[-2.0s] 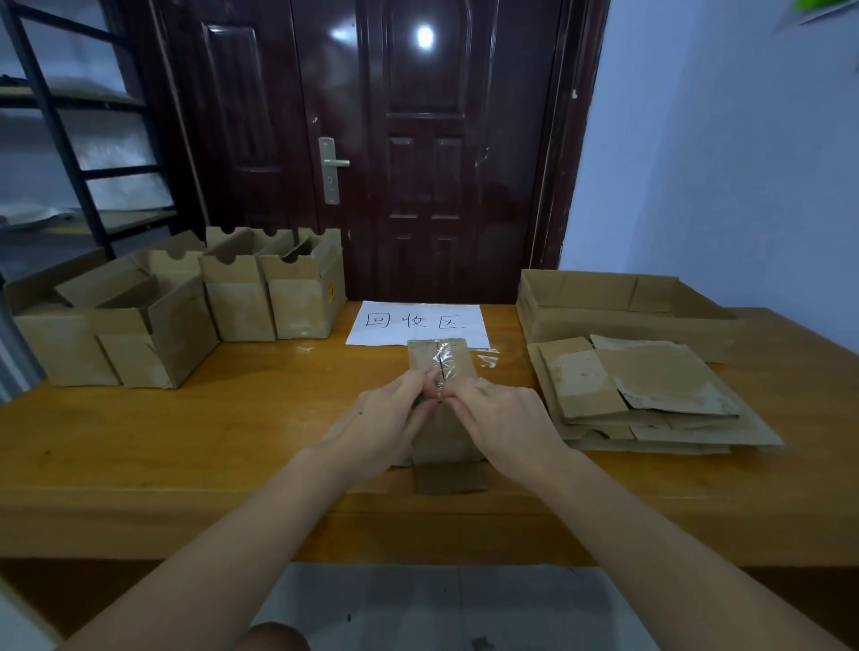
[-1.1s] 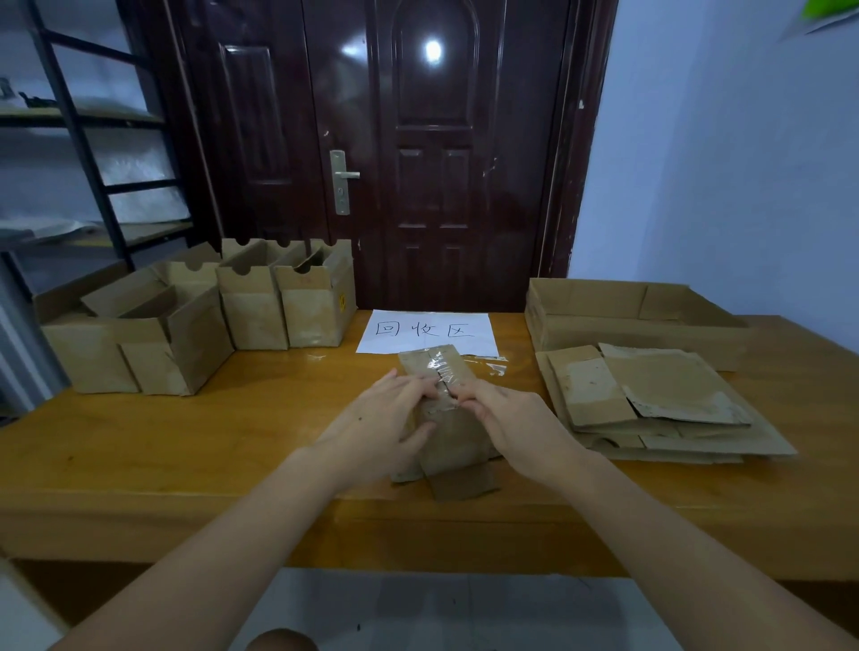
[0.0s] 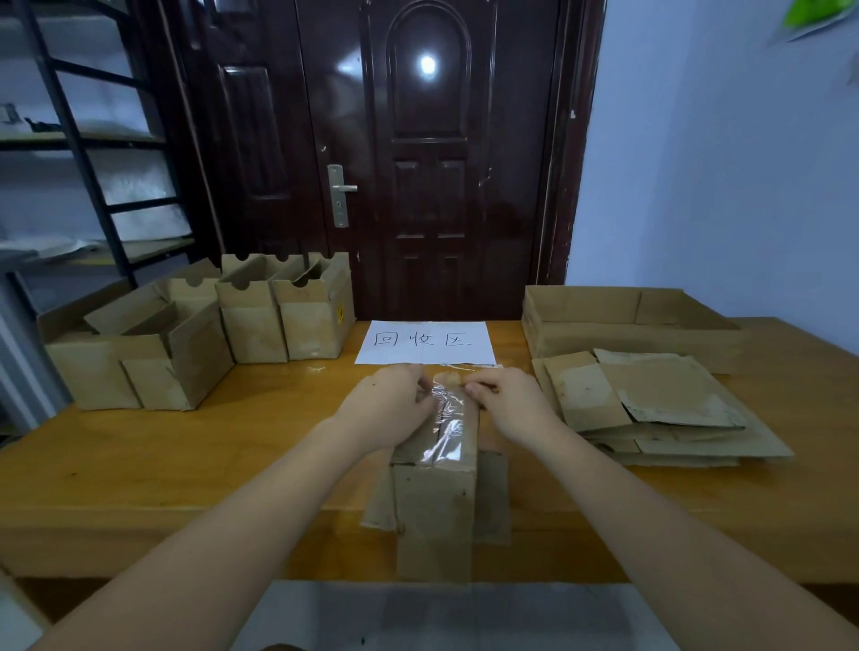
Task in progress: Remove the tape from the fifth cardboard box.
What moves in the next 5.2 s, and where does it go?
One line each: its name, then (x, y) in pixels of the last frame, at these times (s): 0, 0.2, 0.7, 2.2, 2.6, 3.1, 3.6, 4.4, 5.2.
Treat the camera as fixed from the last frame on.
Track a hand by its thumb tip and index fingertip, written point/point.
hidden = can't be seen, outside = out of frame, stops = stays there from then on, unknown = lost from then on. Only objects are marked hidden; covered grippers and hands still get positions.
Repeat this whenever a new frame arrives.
small brown cardboard box: (438, 472) (445, 465) (451, 459) (451, 459) (450, 459) (450, 459) (450, 457) (441, 453) (437, 448)
left hand: (435, 394)/(428, 388) (439, 387)/(431, 369) (433, 373)/(432, 376) (434, 373)/(435, 382) (440, 381)/(437, 392) (437, 375)/(431, 393) (448, 381)/(437, 383) (440, 386)/(436, 375) (437, 399)/(432, 410)
right hand: (471, 383)/(460, 385) (465, 375)/(461, 390) (455, 376)/(453, 379) (456, 383)/(443, 372) (451, 380)/(445, 377) (457, 378)/(445, 373) (454, 381)/(443, 377) (445, 387)/(441, 393) (434, 403)/(434, 385)

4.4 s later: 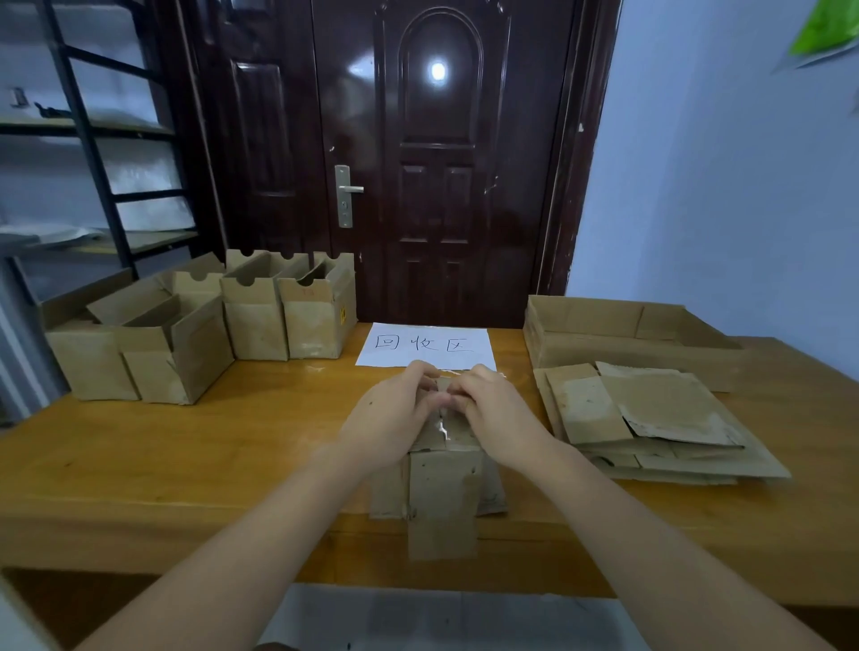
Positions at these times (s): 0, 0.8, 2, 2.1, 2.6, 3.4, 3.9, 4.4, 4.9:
small brown cardboard box: (443, 459) (439, 454) (438, 447) (438, 448) (441, 444) (441, 441) stops
strip of clear packing tape: (443, 413) (442, 417) (444, 433) (445, 437) (446, 436) (445, 438) (442, 422) (484, 357) (562, 316)
left hand: (444, 392)/(440, 381) (441, 405)/(436, 416) (436, 434)/(439, 429) (444, 442)/(443, 431) (447, 446)/(438, 434) (443, 449)/(440, 448) (442, 430)/(439, 439) (480, 356)/(447, 382) (545, 334)/(520, 328)
right hand: (448, 393)/(445, 398) (438, 409)/(438, 391) (449, 439)/(449, 437) (449, 445)/(452, 446) (459, 439)/(452, 440) (453, 449)/(449, 446) (452, 442)/(438, 409) (489, 360)/(483, 338) (569, 320)/(566, 316)

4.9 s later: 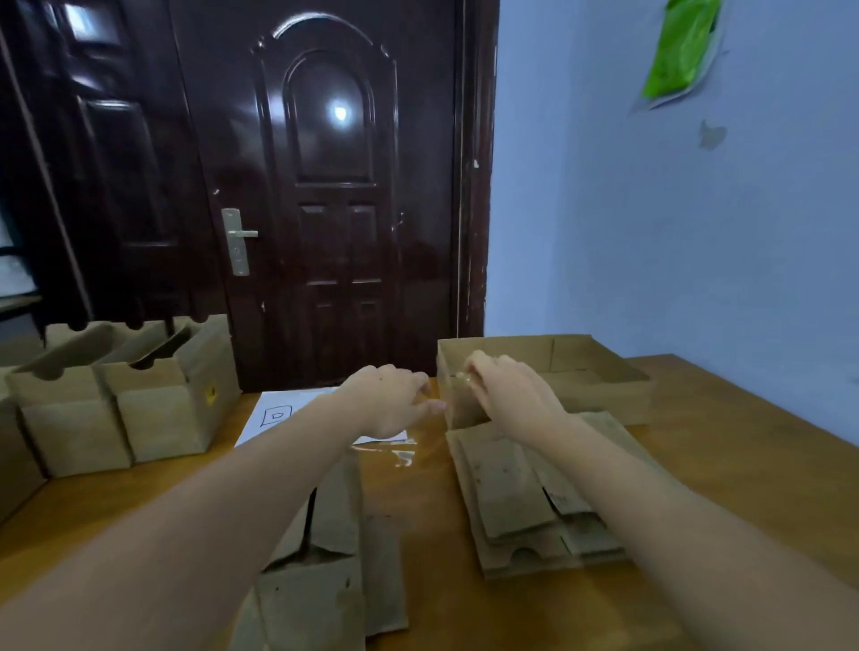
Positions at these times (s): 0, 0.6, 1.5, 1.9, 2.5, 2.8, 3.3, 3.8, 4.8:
small brown cardboard box: (315, 564) (315, 564) (328, 562) (337, 578) (345, 561) (356, 559) (357, 564) (358, 561) (311, 512)
left hand: (446, 400)/(421, 391) (405, 399)/(391, 381) (259, 564)/(307, 501) (338, 564)/(336, 516) (296, 577)/(274, 536) (295, 590)/(296, 488) (308, 633)/(330, 511) (303, 634)/(292, 497) (232, 549)/(262, 516)
right hand: (472, 378)/(468, 373) (447, 384)/(440, 365) (338, 548)/(304, 534) (317, 600)/(328, 516) (364, 565)/(376, 483) (393, 569)/(374, 507) (393, 592)/(369, 488) (408, 597)/(364, 506) (365, 507)/(381, 448)

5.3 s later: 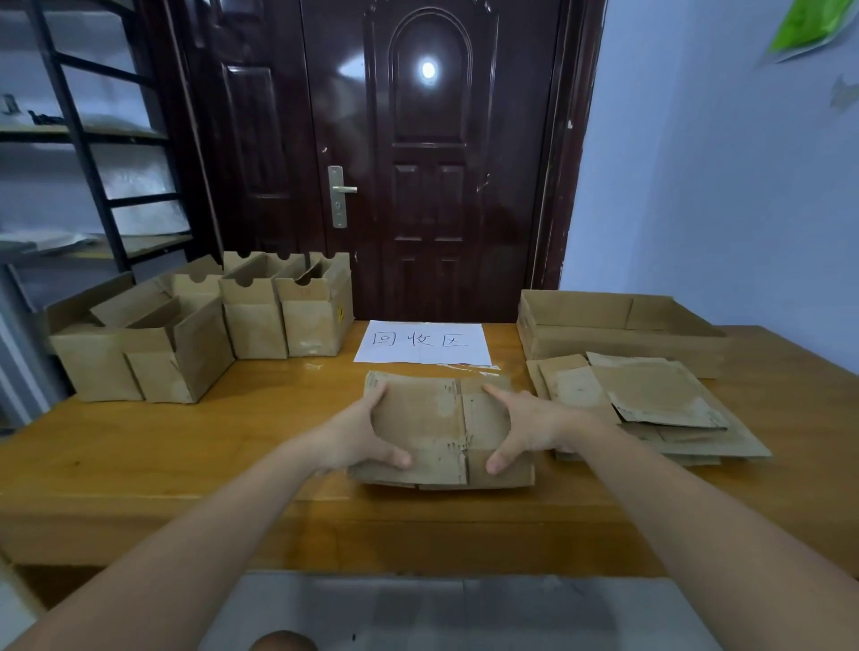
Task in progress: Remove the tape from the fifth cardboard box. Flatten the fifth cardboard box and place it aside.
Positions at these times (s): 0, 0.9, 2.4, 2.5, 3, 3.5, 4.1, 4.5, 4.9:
small brown cardboard box: (440, 430) (437, 450) (630, 398) (629, 398) (630, 399) (628, 388) stops
small open cardboard box with taped bottom: (177, 350) (177, 350) (177, 350) (177, 350) (177, 350) (177, 350) (177, 350) (164, 351) (242, 369)
left hand: (414, 461)/(387, 385) (413, 487)/(388, 407) (614, 417)/(607, 389) (617, 417)/(606, 390) (622, 421)/(606, 389) (439, 357)/(433, 329) (174, 343)/(161, 312) (165, 346)/(148, 318) (209, 380)/(210, 340)
right hand: (485, 472)/(482, 385) (460, 470)/(478, 406) (632, 415)/(647, 393) (633, 415)/(648, 390) (630, 420)/(646, 394) (448, 359)/(445, 328) (189, 343)/(185, 308) (174, 340)/(170, 337) (263, 357)/(265, 358)

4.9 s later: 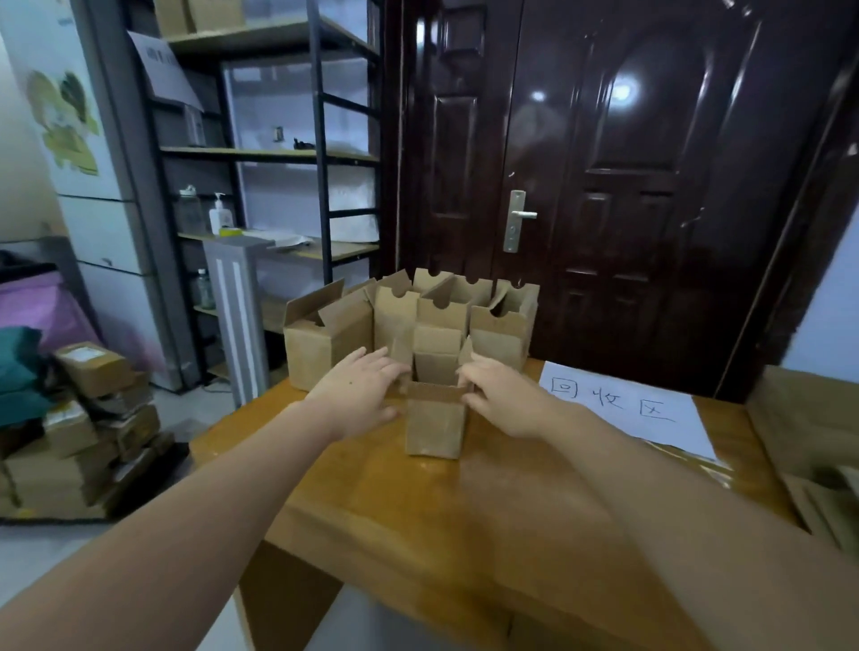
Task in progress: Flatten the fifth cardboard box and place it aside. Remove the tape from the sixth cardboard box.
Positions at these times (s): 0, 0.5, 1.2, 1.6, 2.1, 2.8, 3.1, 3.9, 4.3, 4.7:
small open cardboard box with taped bottom: (438, 400) (597, 467) (611, 467) (626, 485) (644, 497) (645, 482) (668, 477) (668, 495) (642, 505) (679, 524)
left hand: (408, 405)/(413, 363) (570, 470)/(576, 436) (572, 495)/(624, 432) (551, 496)/(529, 406) (591, 527)/(573, 443) (589, 468)/(567, 423) (607, 434)/(575, 408) (636, 427)/(600, 425) (623, 424)/(589, 449) (651, 460)/(614, 486)
right hand: (463, 395)/(466, 396) (657, 484)/(649, 438) (606, 511)/(666, 451) (673, 554)/(714, 442) (718, 540)/(775, 429) (723, 597)/(740, 458) (727, 555)/(770, 421) (768, 451)/(721, 460) (729, 460)/(706, 479) (759, 473)/(740, 495)

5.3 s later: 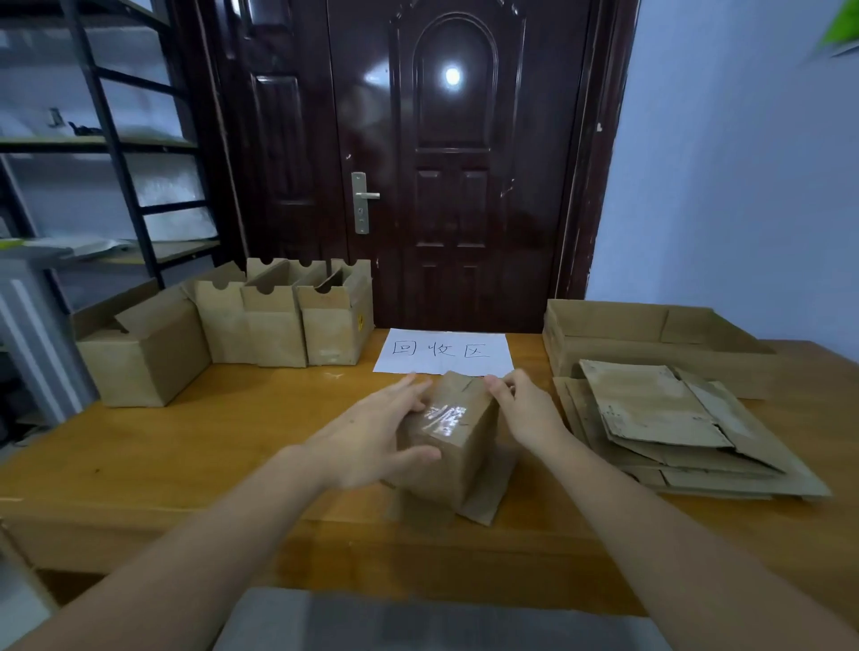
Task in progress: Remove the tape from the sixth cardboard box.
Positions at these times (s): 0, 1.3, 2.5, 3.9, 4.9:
left hand: (440, 448)/(433, 380) (463, 444)/(457, 428) (467, 462)/(458, 427) (461, 457)/(465, 424) (454, 449)/(457, 443)
right hand: (489, 374)/(496, 388) (475, 452)/(475, 429) (477, 459)/(473, 456) (494, 456)/(478, 429) (477, 450)/(470, 407)

